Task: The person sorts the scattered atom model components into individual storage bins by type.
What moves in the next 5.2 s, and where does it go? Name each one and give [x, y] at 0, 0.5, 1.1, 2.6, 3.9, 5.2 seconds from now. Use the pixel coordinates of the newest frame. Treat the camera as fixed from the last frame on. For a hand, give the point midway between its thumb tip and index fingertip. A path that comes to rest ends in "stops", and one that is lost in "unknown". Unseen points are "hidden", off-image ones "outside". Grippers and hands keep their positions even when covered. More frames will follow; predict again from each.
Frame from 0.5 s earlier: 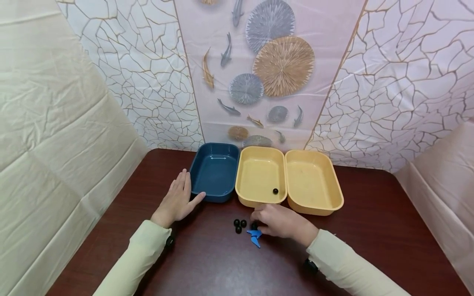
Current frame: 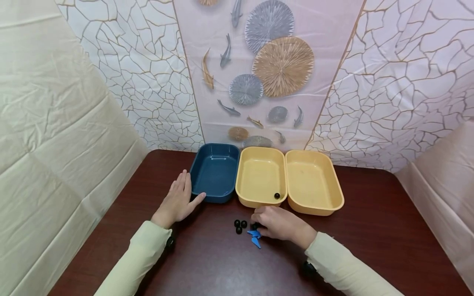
black atom ball: [254, 226] [260, 216] [266, 200] [258, 188] stops
right hand: [259, 226] [264, 217] [271, 202] [264, 185] [250, 220] [253, 223]

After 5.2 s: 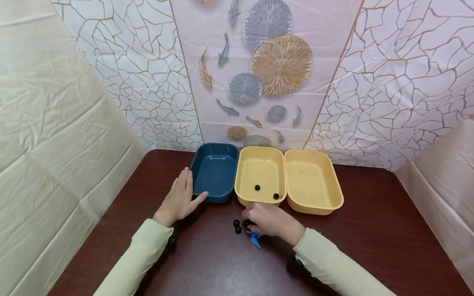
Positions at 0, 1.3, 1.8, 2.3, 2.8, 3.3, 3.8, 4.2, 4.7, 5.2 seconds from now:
black atom ball: [246, 224] [265, 187] stops
right hand: [252, 223] [272, 189] [274, 186] [272, 187] [272, 185] [263, 198] [253, 214] [247, 226] [244, 233] [246, 234]

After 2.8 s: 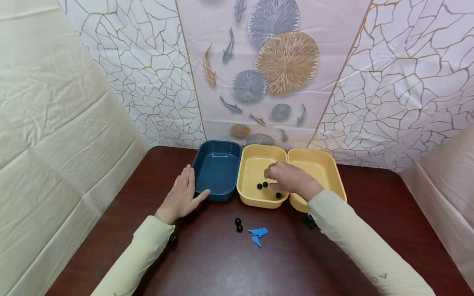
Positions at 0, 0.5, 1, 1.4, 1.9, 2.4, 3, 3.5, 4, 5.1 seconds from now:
black atom ball: [239, 229] [239, 229] [239, 229] [239, 229] [241, 230] [244, 232] [257, 214] [264, 195] [265, 183] [261, 166]
right hand: [275, 184] [265, 197] [255, 214] [249, 225] [246, 232] [248, 233] [260, 214] [267, 197] [266, 185] [265, 177]

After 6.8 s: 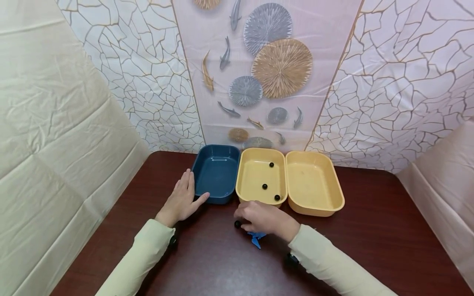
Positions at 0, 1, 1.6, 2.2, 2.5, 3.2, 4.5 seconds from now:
black atom ball: [238, 224] [243, 217] [253, 197] [257, 186] [258, 188] [242, 171] [242, 171]
right hand: [243, 223] [246, 219] [257, 199] [261, 188] [262, 191] [266, 192] [266, 233]

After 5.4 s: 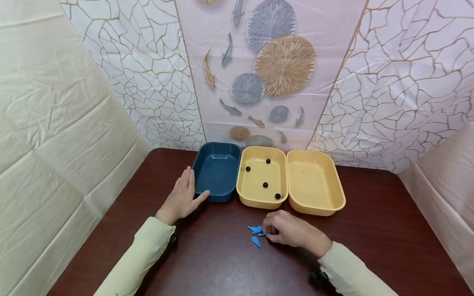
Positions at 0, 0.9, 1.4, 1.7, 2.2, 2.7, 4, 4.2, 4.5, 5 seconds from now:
blue teardrop-shaped piece: [263, 234] [296, 217] [320, 192] [317, 189] [309, 192] stops
right hand: [271, 235] [303, 219] [325, 195] [322, 191] [315, 194] [314, 190] [273, 218] [268, 222] [264, 228] [264, 232]

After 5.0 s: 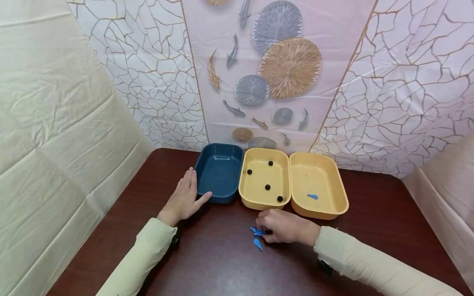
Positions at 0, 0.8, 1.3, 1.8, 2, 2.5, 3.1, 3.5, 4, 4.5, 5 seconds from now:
blue teardrop-shaped piece: [260, 233] [275, 223] [294, 199] [304, 187] [306, 186] [305, 190] stops
right hand: [267, 235] [286, 223] [304, 201] [313, 190] [315, 188] [313, 191] [316, 186] [306, 193] [287, 208] [271, 221] [264, 232]

